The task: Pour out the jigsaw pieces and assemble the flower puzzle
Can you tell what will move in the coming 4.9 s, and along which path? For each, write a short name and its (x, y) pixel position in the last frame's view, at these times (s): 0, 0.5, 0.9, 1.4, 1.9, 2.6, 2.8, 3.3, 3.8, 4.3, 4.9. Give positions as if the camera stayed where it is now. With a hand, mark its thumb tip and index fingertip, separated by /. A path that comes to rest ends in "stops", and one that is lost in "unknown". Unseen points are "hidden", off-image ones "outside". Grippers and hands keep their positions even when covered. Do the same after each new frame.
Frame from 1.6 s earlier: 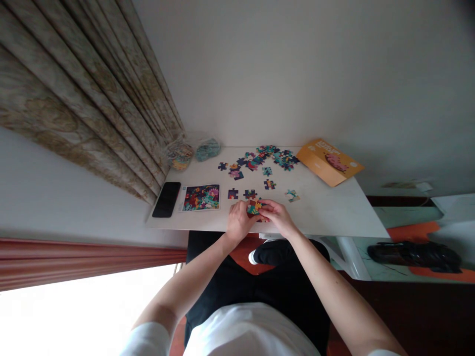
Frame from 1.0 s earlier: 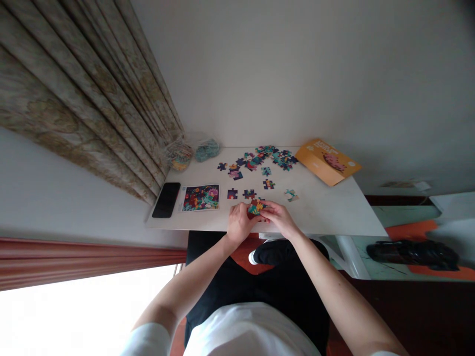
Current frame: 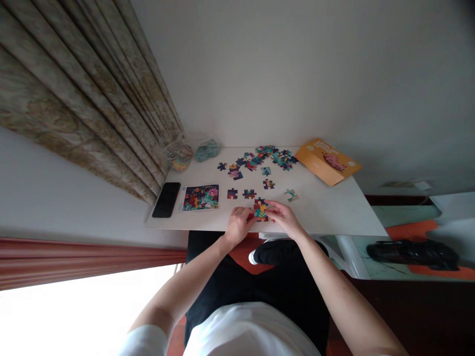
orange and green jigsaw piece: (260, 210) (277, 219) (277, 223) stops
right hand: (264, 212)/(262, 202) (275, 215)/(276, 215) (274, 219)/(275, 218) (272, 217)/(273, 218) (272, 217)/(273, 217) (276, 217)/(274, 215) (276, 223)/(274, 216) (276, 225)/(273, 219) (279, 230)/(278, 211) (278, 229)/(276, 217) (278, 230)/(276, 218)

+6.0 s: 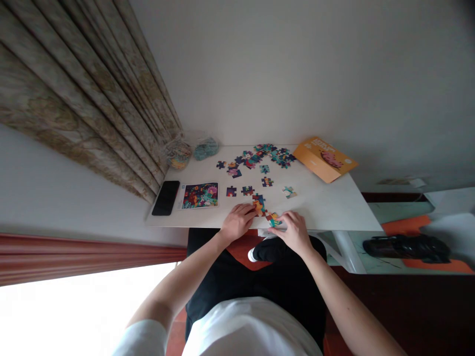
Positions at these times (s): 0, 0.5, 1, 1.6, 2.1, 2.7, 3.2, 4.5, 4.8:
orange and green jigsaw piece: (274, 221) (273, 220) (273, 221) (265, 222) stops
left hand: (252, 218)/(258, 214) (253, 217)/(258, 213) (253, 216)/(259, 214) (255, 215)/(261, 210) (254, 215)/(261, 211) (253, 215)/(260, 211) (252, 218)/(264, 213) (260, 226)/(264, 212) (260, 225)/(263, 213)
right hand: (270, 226)/(276, 222) (268, 226)/(276, 223) (270, 228)/(277, 215) (267, 227)/(266, 217) (265, 224)/(263, 220) (267, 225)/(262, 221) (267, 224)/(261, 220) (270, 218)/(269, 213) (287, 199)/(288, 194)

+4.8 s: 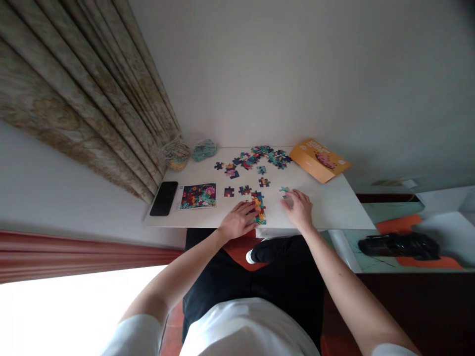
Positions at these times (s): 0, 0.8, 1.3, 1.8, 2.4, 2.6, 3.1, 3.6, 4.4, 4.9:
purple and orange jigsaw piece: (264, 182) (264, 182) (267, 183) (272, 195) (270, 195) (270, 195) (271, 194) (274, 191) stops
right hand: (283, 199)/(284, 194) (262, 188)/(260, 178) (265, 189)/(265, 178) (268, 194)/(270, 190) (268, 194)/(266, 191) (269, 196)/(267, 190) (269, 196)/(266, 190) (273, 194)/(270, 189) (253, 211)/(253, 199) (252, 213)/(250, 201)

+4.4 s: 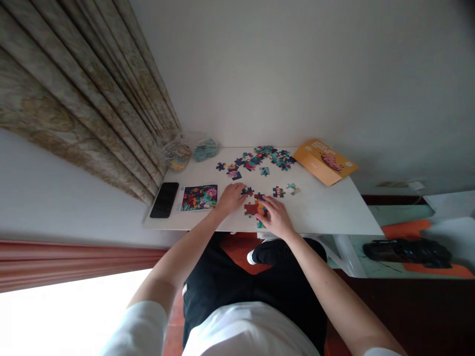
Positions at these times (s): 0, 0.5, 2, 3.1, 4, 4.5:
purple and orange jigsaw piece: (278, 192) (278, 192) (278, 183) stops
dark blue jigsaw piece: (220, 166) (220, 166) (222, 165) (249, 188) (256, 199) (257, 198)
left hand: (245, 195)/(248, 188) (250, 193)/(252, 192) (221, 175)/(226, 169) (245, 188)/(243, 187) (254, 200)/(250, 199) (256, 203)/(248, 206)
right hand: (257, 214)/(256, 202) (255, 216)/(254, 203) (280, 186)/(281, 179) (274, 192)/(274, 192) (258, 201)/(258, 198) (258, 203)/(259, 197)

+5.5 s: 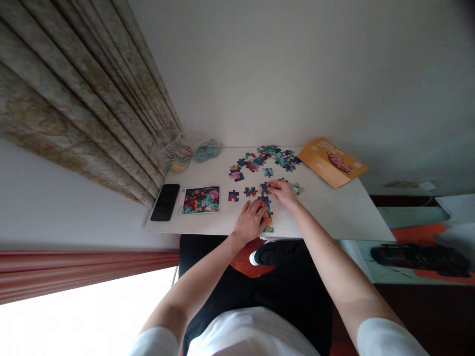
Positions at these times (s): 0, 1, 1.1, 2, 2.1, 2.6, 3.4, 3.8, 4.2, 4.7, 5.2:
left hand: (268, 218)/(269, 208) (247, 195)/(252, 191) (246, 194)/(251, 191) (244, 195)/(248, 190) (243, 195)/(249, 190) (244, 195)/(248, 191) (246, 194)/(251, 189) (246, 193)/(251, 188) (247, 193)/(251, 188) (245, 192)/(251, 188) (272, 222)/(270, 208)

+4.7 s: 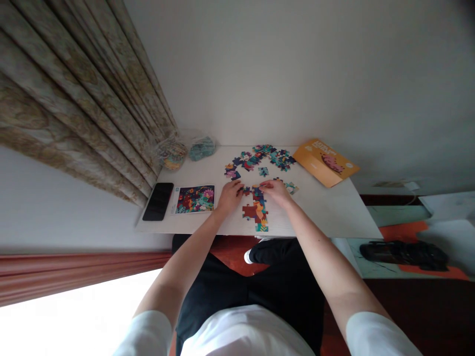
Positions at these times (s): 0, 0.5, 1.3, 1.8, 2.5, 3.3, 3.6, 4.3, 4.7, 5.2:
left hand: (240, 191)/(246, 187) (267, 221)/(265, 208) (235, 196)/(240, 186) (245, 195)/(249, 188) (248, 193)/(252, 191) (247, 197)/(257, 193) (247, 198)/(257, 194) (235, 174)/(238, 167) (232, 168)/(230, 162) (236, 170)/(227, 163)
right hand: (259, 189)/(259, 187) (258, 189)/(258, 188) (256, 204)/(253, 194) (256, 204)/(253, 196) (256, 204)/(254, 197) (257, 204)/(254, 197) (256, 204)/(253, 197) (280, 191)/(273, 188) (274, 191)/(271, 190) (272, 192)/(270, 191)

